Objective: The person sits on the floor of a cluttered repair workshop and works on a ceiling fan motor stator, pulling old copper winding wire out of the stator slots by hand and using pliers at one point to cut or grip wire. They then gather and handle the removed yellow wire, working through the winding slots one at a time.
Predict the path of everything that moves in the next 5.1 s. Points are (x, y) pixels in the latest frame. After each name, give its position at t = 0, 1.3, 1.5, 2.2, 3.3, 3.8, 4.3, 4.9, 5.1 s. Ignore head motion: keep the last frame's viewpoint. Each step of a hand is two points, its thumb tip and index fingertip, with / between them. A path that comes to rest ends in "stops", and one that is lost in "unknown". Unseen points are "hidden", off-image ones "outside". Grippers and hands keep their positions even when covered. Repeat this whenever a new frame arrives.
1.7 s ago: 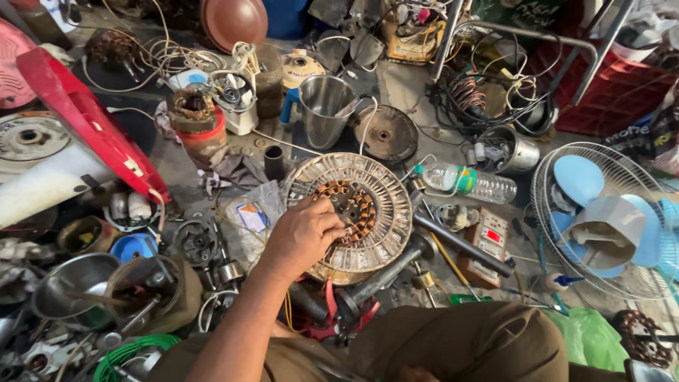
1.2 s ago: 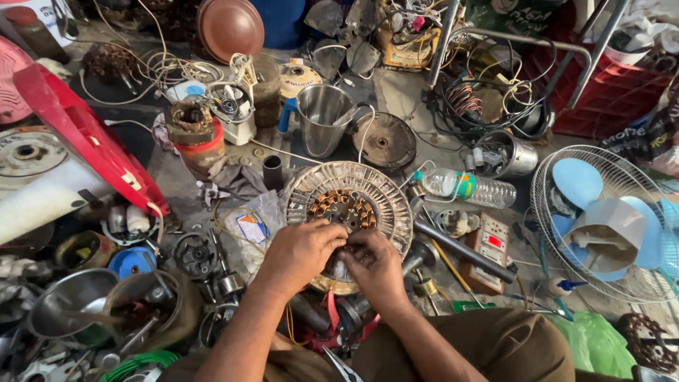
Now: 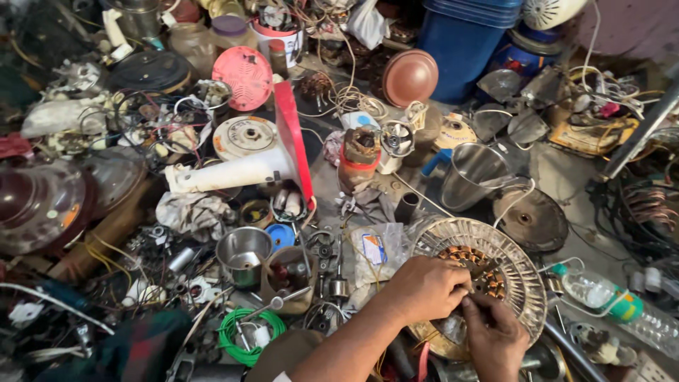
left hand: (464, 293)/(461, 289) (448, 287)/(455, 284) (451, 287)/(456, 284) (452, 284)/(454, 281) (444, 286)/(450, 279) (449, 281)/(447, 279) (445, 277)/(447, 274) stops
right hand: (465, 299)/(475, 294) (460, 299)/(465, 292) (457, 294)/(464, 294) (455, 296)/(458, 291) (454, 294)/(458, 287) (457, 297)/(457, 291) (456, 289)/(454, 285) stops

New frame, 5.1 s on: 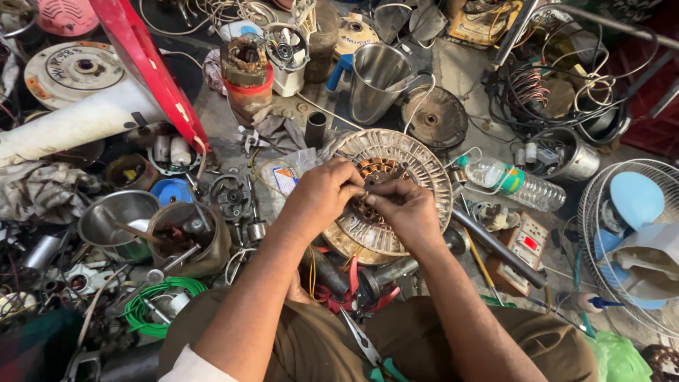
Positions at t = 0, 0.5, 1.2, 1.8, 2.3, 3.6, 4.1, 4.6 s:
left hand: (357, 189)/(357, 183) (356, 190)/(358, 181) (361, 190)/(368, 176) (367, 187)/(366, 183) (384, 208)/(386, 201) (387, 207)/(387, 199) (391, 202)/(390, 195) (382, 196)/(376, 192)
right hand: (370, 199)/(371, 192) (366, 203)/(371, 187) (400, 194)/(397, 180) (378, 222)/(387, 209) (396, 221)/(400, 219) (399, 220)/(404, 215) (394, 216)/(395, 213) (396, 218)/(390, 211)

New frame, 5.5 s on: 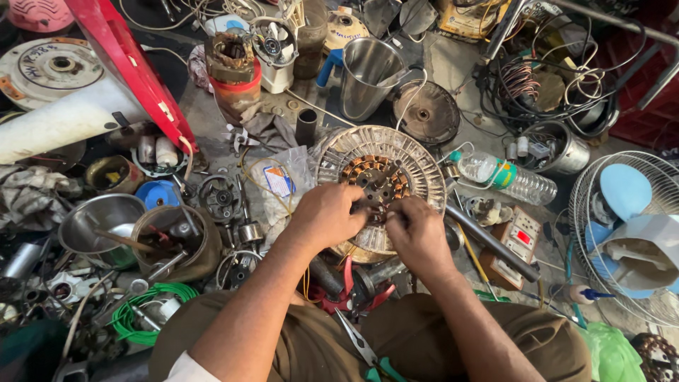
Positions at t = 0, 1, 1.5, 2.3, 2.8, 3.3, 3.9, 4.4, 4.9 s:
left hand: (368, 214)/(363, 204) (385, 201)/(379, 194) (383, 195)/(376, 189) (382, 190)/(374, 185) (354, 169)/(348, 169) (389, 219)/(383, 209) (274, 130)/(277, 132) (410, 268)/(411, 252) (366, 209)/(365, 191)
right hand: (392, 217)/(394, 212) (400, 210)/(402, 214) (400, 213)/(401, 205) (400, 213)/(403, 203) (399, 217)/(401, 214) (398, 211)/(390, 210) (425, 282)/(427, 278) (417, 272)/(413, 282) (662, 247)/(654, 234)

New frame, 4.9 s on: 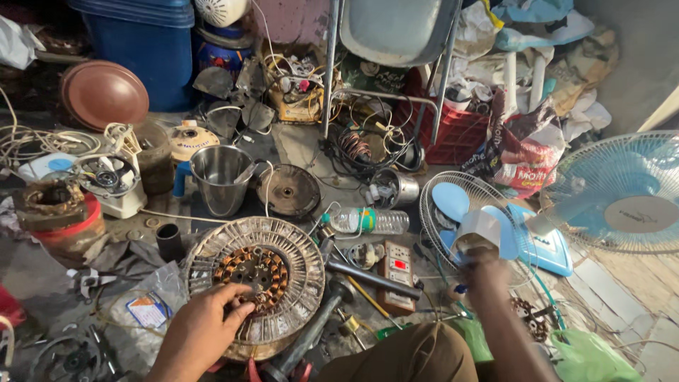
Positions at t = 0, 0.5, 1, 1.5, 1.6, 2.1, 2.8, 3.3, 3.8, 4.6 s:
green-handled long-nose pliers: outside outside outside outside outside outside (288, 352) (282, 352) stops
left hand: (250, 304)/(246, 286) (212, 280)/(204, 275) (243, 297)/(245, 288) (251, 301)/(245, 298) (250, 302)/(246, 296) (252, 308)/(258, 299) (250, 308)/(243, 303) (250, 312)/(243, 297) (249, 303)/(246, 295) (251, 303)/(249, 302)
right hand: (471, 241)/(465, 233) (370, 303)/(370, 288) (372, 305)/(368, 294) outside outside outside outside outside outside outside

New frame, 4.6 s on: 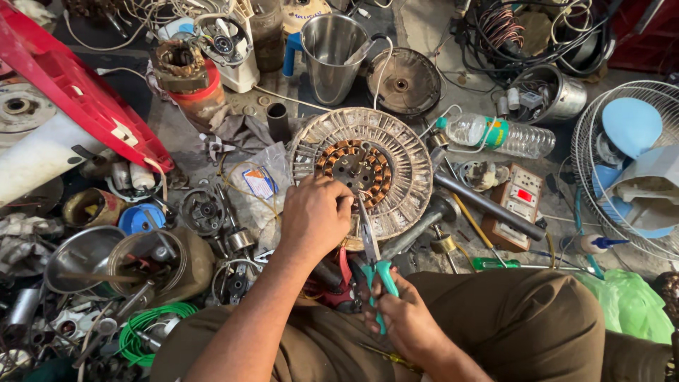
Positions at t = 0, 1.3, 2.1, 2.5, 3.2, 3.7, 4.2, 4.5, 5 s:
green-handled long-nose pliers: (372, 256) (375, 252) (374, 251) (372, 253) (371, 260) (366, 340) stops
left hand: (350, 200)/(347, 199) (351, 199)/(342, 200) (350, 202)/(342, 203) (349, 202)/(341, 202) (343, 202)/(340, 191) (346, 190)/(343, 189) (350, 188)/(347, 188) (349, 188)/(347, 188) (346, 186)/(344, 183)
right hand: (378, 306)/(376, 288) (382, 298)/(370, 284) (380, 297)/(371, 286) (381, 298)/(371, 285) (390, 313)/(373, 290) (380, 220)/(378, 200) (361, 198)/(362, 188) (358, 195)/(359, 186) (358, 194)/(356, 184)

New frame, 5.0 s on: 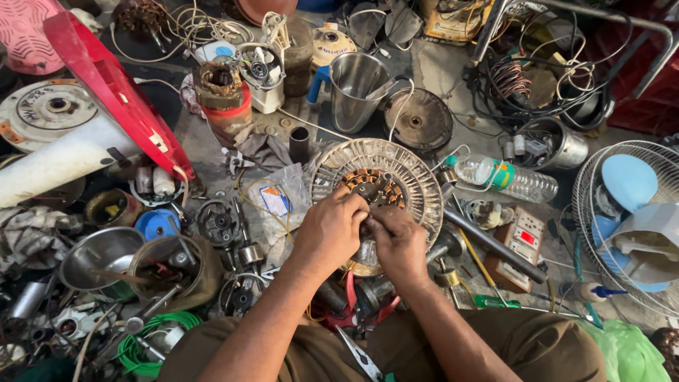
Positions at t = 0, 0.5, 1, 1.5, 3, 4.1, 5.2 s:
left hand: (363, 213)/(361, 211) (363, 216)/(361, 214) (362, 211)/(361, 207) (362, 213)/(360, 211) (360, 212)/(361, 209) (354, 207)/(355, 203) (349, 201)/(350, 189)
right hand: (372, 222)/(371, 213) (369, 221)/(371, 216) (371, 221)/(375, 215) (371, 220)/(373, 213) (372, 216)/(372, 209) (367, 214)/(368, 206) (368, 207)/(367, 198)

